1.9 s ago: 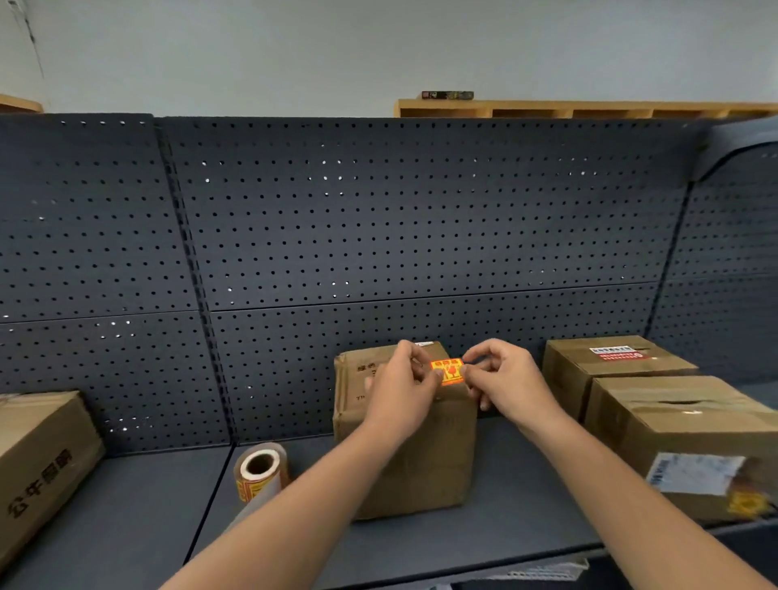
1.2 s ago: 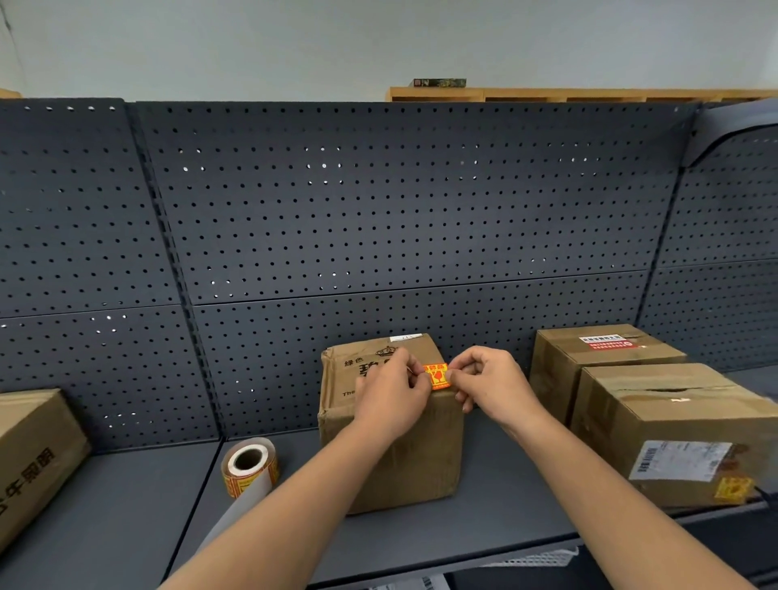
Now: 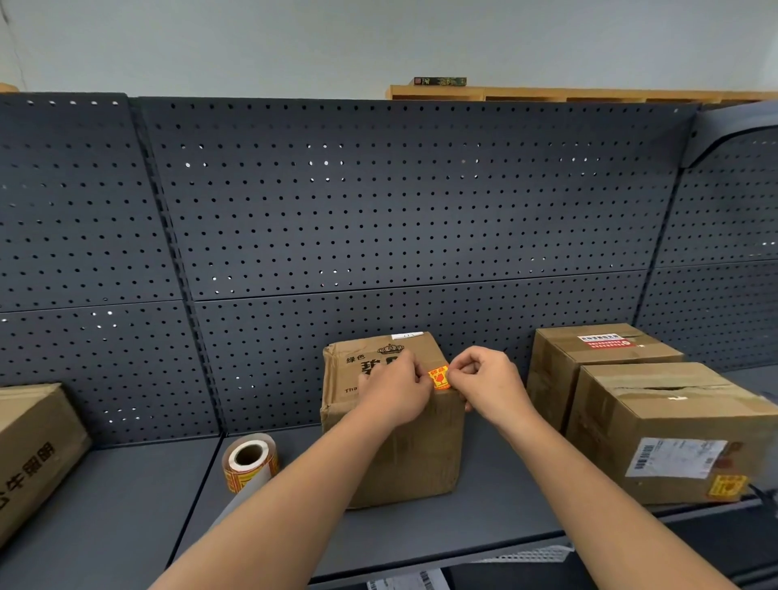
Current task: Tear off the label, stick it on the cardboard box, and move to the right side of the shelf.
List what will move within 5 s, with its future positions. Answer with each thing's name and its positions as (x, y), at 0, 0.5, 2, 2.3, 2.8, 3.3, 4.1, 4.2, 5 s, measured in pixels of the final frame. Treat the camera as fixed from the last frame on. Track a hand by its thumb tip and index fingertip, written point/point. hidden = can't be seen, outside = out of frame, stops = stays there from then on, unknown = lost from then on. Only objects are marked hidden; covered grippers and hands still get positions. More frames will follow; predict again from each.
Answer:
yellow and red fragile label: (440, 378) (439, 384) (437, 385) (436, 385) (437, 384) (439, 384) (435, 380) (438, 379) (407, 359)
left hand: (427, 372)/(422, 373) (429, 376)/(422, 377) (424, 375)/(424, 369) (420, 376)/(426, 368) (426, 368)/(420, 362) (429, 375)/(424, 365) (339, 370)/(326, 355) (331, 378)/(303, 368) (332, 425)/(346, 434)
right hand: (451, 372)/(451, 373) (439, 371)/(457, 371) (432, 371)/(446, 380) (437, 370)/(446, 383) (441, 359)/(453, 386) (447, 369)/(451, 393) (442, 367)/(445, 384) (438, 372)/(439, 385) (408, 356)/(433, 338)

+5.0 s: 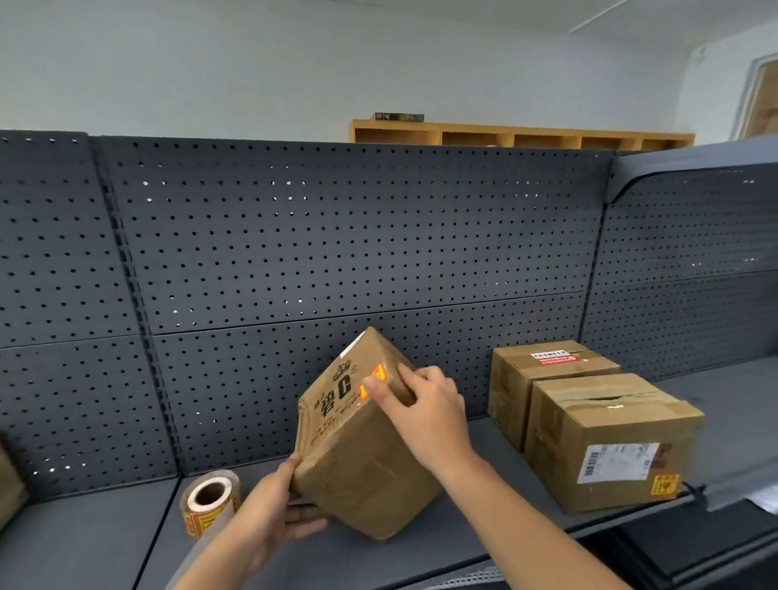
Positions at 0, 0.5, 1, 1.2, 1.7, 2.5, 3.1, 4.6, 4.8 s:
cube cardboard box printed baby wipes: (371, 435) (357, 457) (354, 458) (358, 457) (368, 451) (376, 453) stops
roll of yellow labels with backing strip: (210, 504) (210, 504) (210, 504) (210, 504) (210, 504) (210, 504) (203, 511) (190, 517) (192, 516)
left hand: (298, 455)/(313, 463) (289, 521)/(303, 510) (280, 411)/(287, 400) (320, 410)/(307, 386) (326, 417)/(310, 396) (284, 515)/(298, 488) (210, 524)/(202, 512) (207, 546)/(201, 549) (200, 550)/(197, 545)
right hand: (371, 380)/(396, 362) (264, 455)/(315, 417) (389, 394)/(399, 381) (410, 400)/(427, 390) (421, 387)/(401, 403) (301, 433)/(322, 426) (254, 476)/(244, 467) (216, 555)/(205, 547) (208, 558)/(199, 549)

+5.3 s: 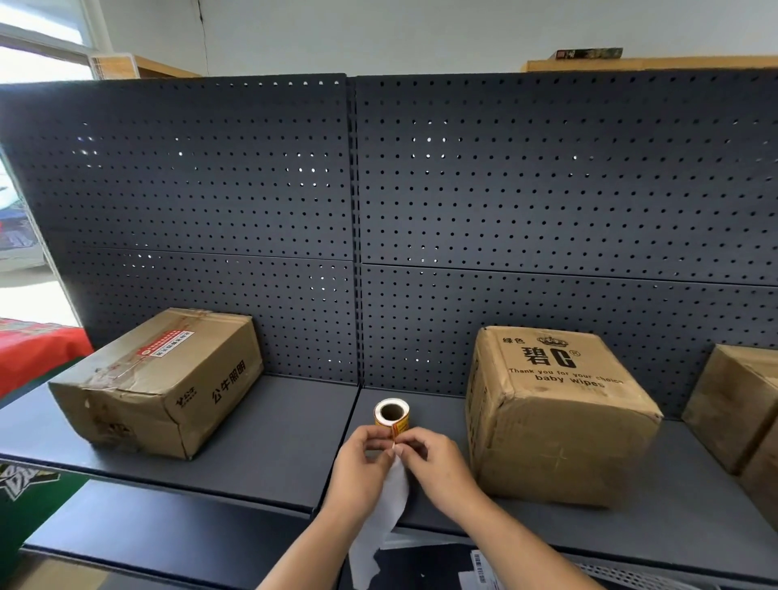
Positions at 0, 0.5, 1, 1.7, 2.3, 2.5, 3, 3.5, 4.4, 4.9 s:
yellow and red fragile label: hidden hidden hidden hidden (412, 442) (423, 441) (417, 436) (402, 420) (414, 403) (492, 366)
left hand: (390, 451)/(390, 437) (394, 446)/(398, 431) (392, 446)/(399, 433) (405, 449)/(402, 434) (376, 444)/(397, 444) (363, 448)/(379, 443) (414, 432)/(420, 436) (395, 423)/(400, 427) (402, 406)/(392, 391) (475, 364)/(472, 361)
right hand: (399, 446)/(391, 443) (404, 442)/(399, 439) (403, 443)/(398, 442) (409, 442)/(403, 443) (427, 437)/(423, 445) (441, 436)/(436, 446) (429, 435)/(431, 444) (430, 433)/(424, 426) (429, 404)/(429, 407) (511, 363)/(513, 367)

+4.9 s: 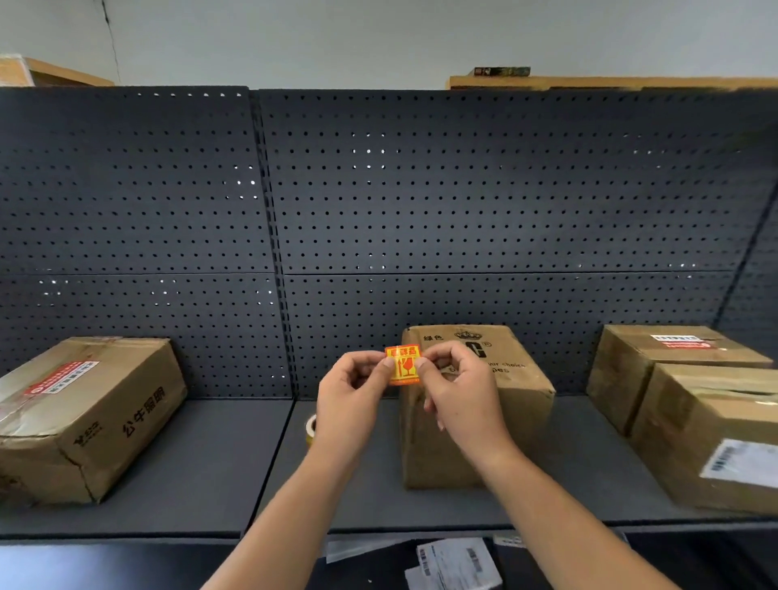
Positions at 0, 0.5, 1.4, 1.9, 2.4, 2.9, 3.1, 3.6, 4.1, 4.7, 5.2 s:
yellow and red fragile label: (404, 364) (495, 346) (525, 358) (528, 369) (527, 374) (524, 380) stops
left hand: (389, 363)/(386, 360) (485, 340)/(465, 326) (514, 347)/(498, 340) (516, 356)/(504, 346) (519, 360)/(505, 354) (517, 361)/(508, 356) (516, 365)/(508, 363) (513, 355)/(504, 360) (512, 354)/(504, 356) (524, 369)/(508, 352) (516, 367)/(515, 356)
right hand: (420, 358)/(421, 363) (506, 340)/(513, 344) (532, 354)/(542, 348) (535, 364)/(544, 359) (527, 355)/(542, 364) (525, 362)/(538, 367) (531, 363)/(531, 377) (531, 356)/(538, 380) (534, 356)/(535, 377) (527, 361)/(527, 379) (538, 365)/(535, 383)

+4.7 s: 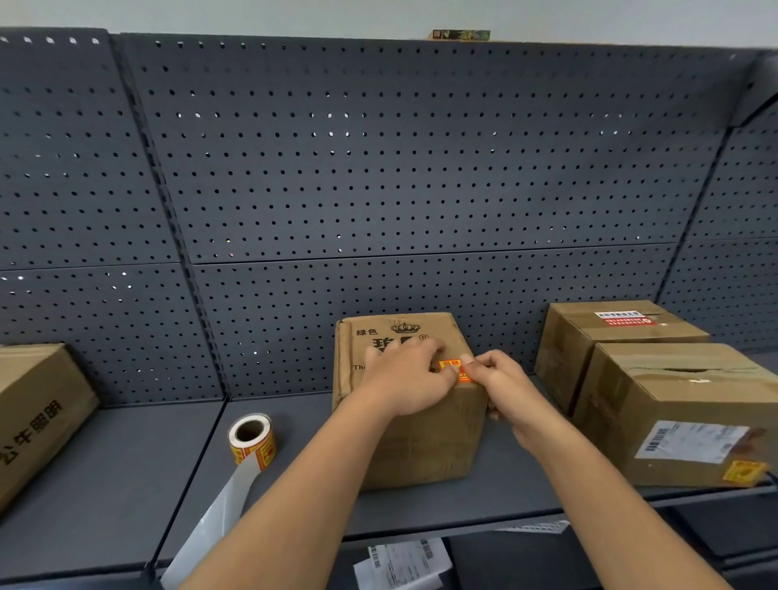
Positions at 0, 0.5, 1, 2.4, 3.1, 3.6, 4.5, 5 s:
cube cardboard box printed baby wipes: (411, 401) (411, 401) (411, 401) (408, 402) (410, 401) (414, 380) (408, 411) (457, 389)
yellow and red fragile label: (456, 371) (457, 372) (459, 372) (453, 366) (457, 364) (467, 383) (450, 477) (516, 446)
left hand: (456, 361)/(443, 341) (448, 359)/(449, 345) (450, 362)/(452, 346) (360, 343)/(338, 362) (357, 342)/(351, 366) (357, 367)/(359, 353) (331, 369)/(308, 351) (410, 348)/(394, 327)
right hand: (461, 351)/(463, 370) (473, 354)/(470, 374) (470, 353)/(473, 373) (443, 349)/(445, 356) (475, 327)/(452, 359) (469, 348)/(457, 342) (477, 357)/(459, 358) (534, 331)/(511, 334)

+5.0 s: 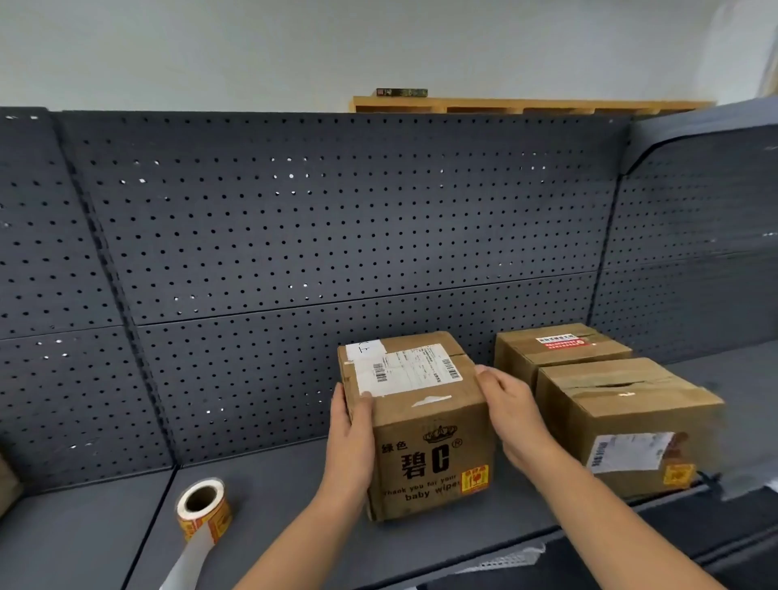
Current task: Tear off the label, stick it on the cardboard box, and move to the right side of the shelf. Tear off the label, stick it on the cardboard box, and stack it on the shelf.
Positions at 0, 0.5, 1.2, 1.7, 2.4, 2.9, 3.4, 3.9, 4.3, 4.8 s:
cube cardboard box printed baby wipes: (419, 426) (474, 412) (477, 416) (466, 404) stops
yellow and red fragile label: (475, 478) (540, 454) (540, 460) (534, 465) (534, 465) hidden hidden hidden hidden hidden
long cardboard box with red and white sticker: (7, 487) (7, 487) (7, 487) (7, 487) (7, 487) (7, 487) (7, 487) outside outside outside
left hand: (365, 391)/(349, 372) (449, 366)/(423, 354) (439, 359)/(419, 339) (384, 402)/(374, 362) (146, 489)/(141, 441) outside outside outside outside outside
right hand: (479, 364)/(459, 368) (540, 348)/(530, 341) (529, 353)/(525, 350) (483, 381)/(481, 348) (292, 446)/(300, 410) (73, 493)/(102, 449) outside outside outside outside/(27, 405)

